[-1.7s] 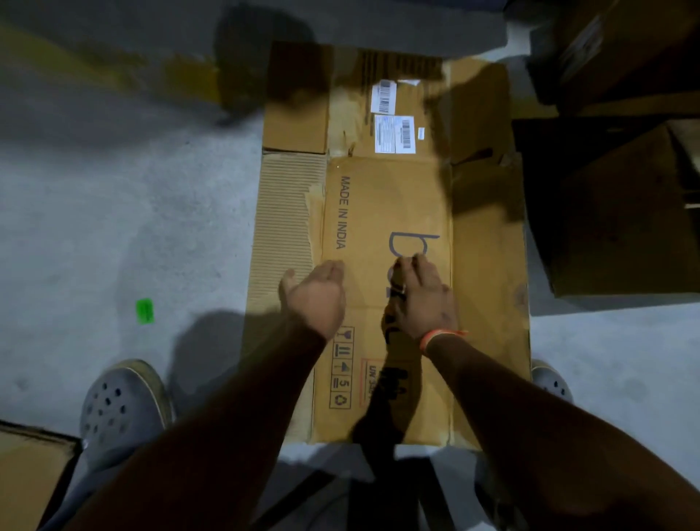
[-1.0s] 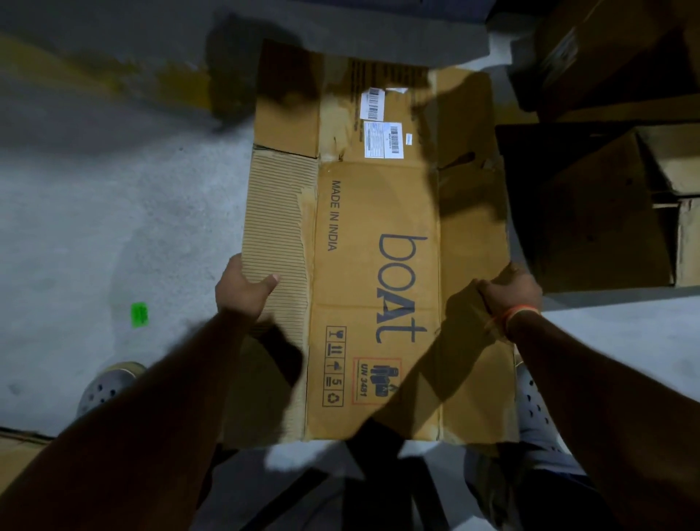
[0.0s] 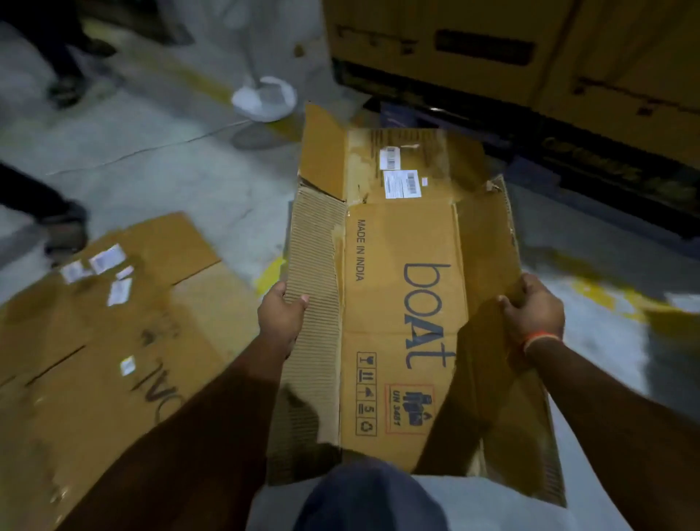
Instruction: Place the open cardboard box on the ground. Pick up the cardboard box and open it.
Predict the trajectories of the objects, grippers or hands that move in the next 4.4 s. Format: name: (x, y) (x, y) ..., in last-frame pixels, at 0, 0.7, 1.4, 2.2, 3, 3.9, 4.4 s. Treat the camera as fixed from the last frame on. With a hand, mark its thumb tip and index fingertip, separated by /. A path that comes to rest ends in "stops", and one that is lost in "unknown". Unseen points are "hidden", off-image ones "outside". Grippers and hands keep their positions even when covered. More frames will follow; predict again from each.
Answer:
flattened boAt cardboard box with torn corrugated flap: (405, 301) (220, 347) (238, 336) stops
boAt cardboard box with large white label: outside outside outside outside outside outside (628, 370)
left hand: (306, 297)/(303, 288) (49, 433)/(33, 436) (231, 316)/(235, 303) outside outside outside/(686, 422) (570, 437)/(544, 358)
right hand: (501, 299)/(513, 289) (224, 306)/(231, 277) (318, 315)/(332, 283) outside outside outside (620, 474)/(660, 425)

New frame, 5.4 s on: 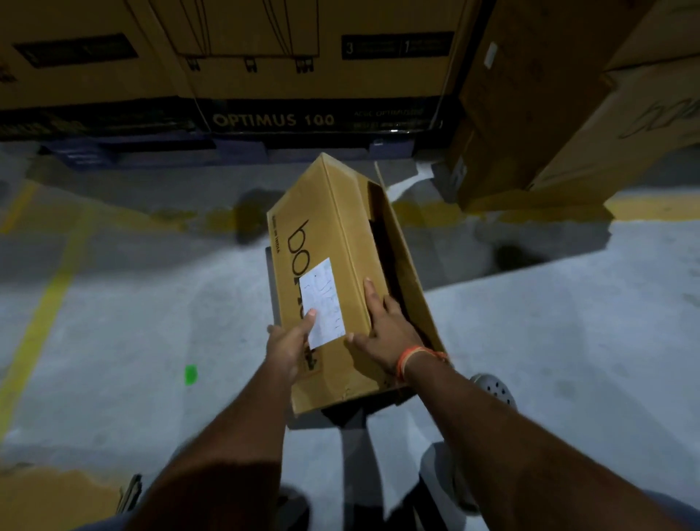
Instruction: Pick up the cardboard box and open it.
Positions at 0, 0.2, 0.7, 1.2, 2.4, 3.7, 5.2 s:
boAt cardboard box with large white label: (345, 290) (342, 288) (283, 337) (359, 335) (342, 297) (326, 294) (330, 295)
left hand: (319, 310)/(287, 328) (311, 309)/(298, 325) (339, 324)/(306, 317) (359, 357)/(351, 340) (285, 327)/(300, 299) (313, 411)/(314, 402) (297, 245)/(291, 198)
right hand: (348, 335)/(369, 275) (345, 337)/(363, 278) (364, 352)/(365, 338) (362, 373)/(345, 335) (396, 322)/(383, 285) (384, 377)/(407, 331) (351, 233)/(349, 192)

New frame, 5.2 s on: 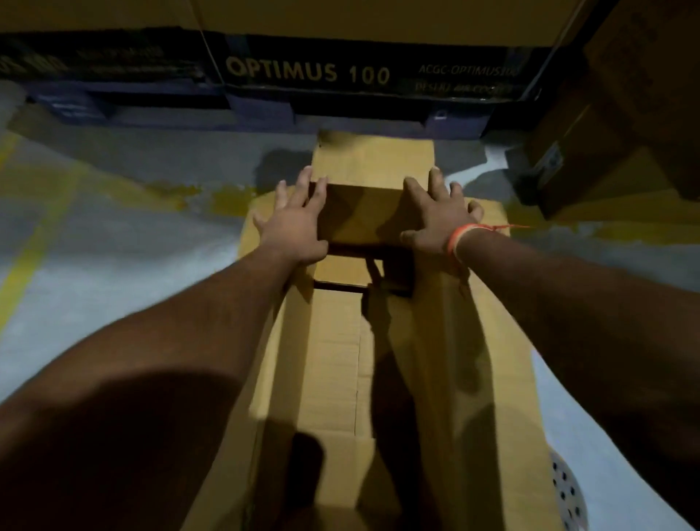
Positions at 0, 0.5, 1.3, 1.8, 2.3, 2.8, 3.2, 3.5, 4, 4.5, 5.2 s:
boAt cardboard box with large white label: (372, 339) (364, 342) (401, 373) (440, 317) (379, 323) (339, 298) (358, 269) (333, 266) (352, 267) (372, 344) (374, 325)
left hand: (325, 246)/(323, 177) (301, 307)/(305, 236) (157, 408)/(157, 270) (181, 340)/(188, 172) (222, 308)/(193, 195) (239, 500)/(168, 473) (232, 518)/(214, 443) (348, 456)/(198, 353) (363, 432)/(382, 300) (233, 468)/(231, 400) (350, 448)/(349, 385)
right hand: (406, 236)/(410, 175) (422, 326)/(426, 253) outside (337, 381)/(353, 335) (444, 441)/(427, 365) (568, 528)/(622, 367) outside/(603, 423) outside outside/(362, 437) (374, 488)/(382, 415) (395, 442)/(404, 388)

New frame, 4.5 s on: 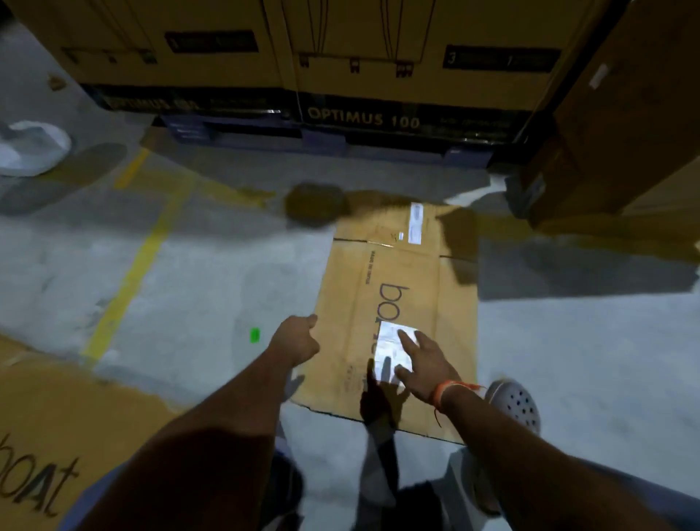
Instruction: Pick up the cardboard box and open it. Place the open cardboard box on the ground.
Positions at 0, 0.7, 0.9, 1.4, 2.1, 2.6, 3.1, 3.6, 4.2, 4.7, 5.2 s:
boAt cardboard box with large white label: (394, 312) (395, 307) (395, 305) (391, 306) (338, 260) (111, 340) (61, 434) (61, 434) (61, 434) (61, 434) hidden
left hand: (316, 345)/(312, 313) (376, 372)/(378, 332) (355, 322)/(350, 315) (330, 331)/(326, 310) (227, 289)/(236, 263) outside outside (200, 309)/(204, 279) (371, 301)/(369, 271) (354, 157)/(352, 138) unknown
right hand: (397, 362)/(404, 327) (408, 369)/(416, 336) (427, 350)/(438, 329) (452, 349)/(471, 324) (391, 277)/(404, 268) (90, 323)/(85, 302) (88, 368)/(96, 320) (334, 308)/(344, 262) (429, 311)/(445, 271) (400, 144)/(417, 114) unknown

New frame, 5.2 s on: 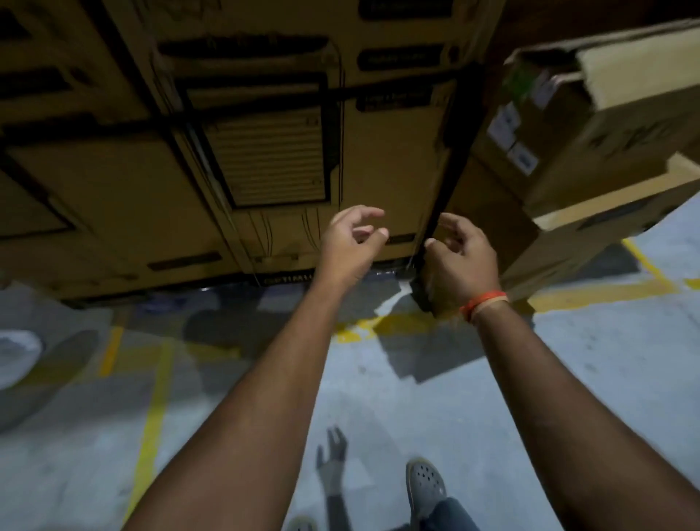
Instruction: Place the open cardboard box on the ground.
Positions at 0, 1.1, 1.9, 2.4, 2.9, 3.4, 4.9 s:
boAt cardboard box with green and red stickers: (602, 115) (602, 115) (602, 103) (613, 108) (583, 134) (437, 238) (377, 488)
left hand: (384, 231)/(385, 217) (610, 24)/(612, 16) (601, 67)/(612, 42) (629, 79)/(625, 36) (614, 102)/(572, 41) (434, 229)/(388, 146) outside/(336, 487)
right hand: (428, 241)/(437, 217) (675, 65)/(677, 75) (634, 74)/(688, 75) (662, 71)/outside (648, 97)/(696, 60) (473, 213)/(524, 148) (397, 521)/(398, 450)

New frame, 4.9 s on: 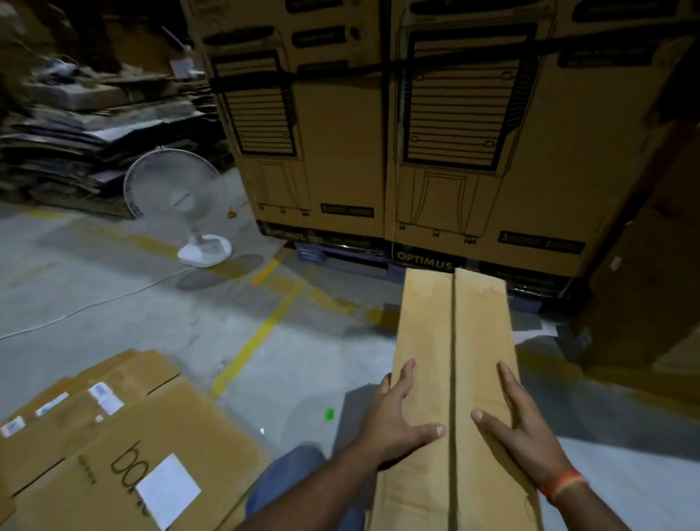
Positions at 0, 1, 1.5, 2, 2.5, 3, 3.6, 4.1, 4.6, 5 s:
boAt cardboard box with green and red stickers: (454, 405) (435, 401) (503, 417) (527, 424) (512, 415) (404, 360) (431, 401) (438, 397) (437, 410) (453, 405)
left hand: (450, 431)/(411, 355) (428, 411)/(412, 355) (467, 422)/(454, 369) (502, 425)/(487, 424) (466, 399)/(462, 398) (427, 373)/(427, 366) (447, 409)/(453, 379) (442, 413)/(437, 383) (428, 421)/(406, 402) (422, 403)/(425, 411)
right hand: (474, 413)/(499, 359) (441, 405)/(462, 369) (460, 389)/(487, 375) (499, 432)/(533, 400) (463, 420)/(488, 376) (421, 393)/(439, 359) (441, 426)/(450, 382) (493, 414)/(482, 369) (459, 434)/(482, 408) (462, 432)/(480, 458)

